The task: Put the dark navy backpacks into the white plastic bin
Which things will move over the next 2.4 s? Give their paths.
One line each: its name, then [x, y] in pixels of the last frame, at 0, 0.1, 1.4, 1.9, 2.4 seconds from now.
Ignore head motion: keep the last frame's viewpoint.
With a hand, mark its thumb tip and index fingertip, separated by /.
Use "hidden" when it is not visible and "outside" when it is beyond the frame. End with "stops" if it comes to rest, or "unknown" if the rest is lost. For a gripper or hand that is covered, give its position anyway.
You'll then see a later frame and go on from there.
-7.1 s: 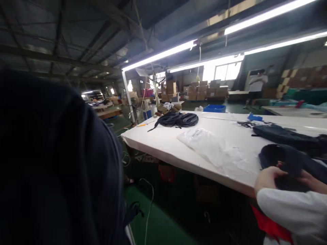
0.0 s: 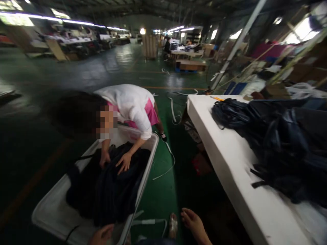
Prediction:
small bundle of dark navy backpacks: [87, 191] [87, 191] [87, 191] [87, 191] [106, 178]
left hand: [115, 227]/[118, 225] [93, 229]/[98, 226] [65, 222]/[74, 214] unknown
right hand: [183, 211]/[182, 209] [163, 210]/[163, 208] unknown

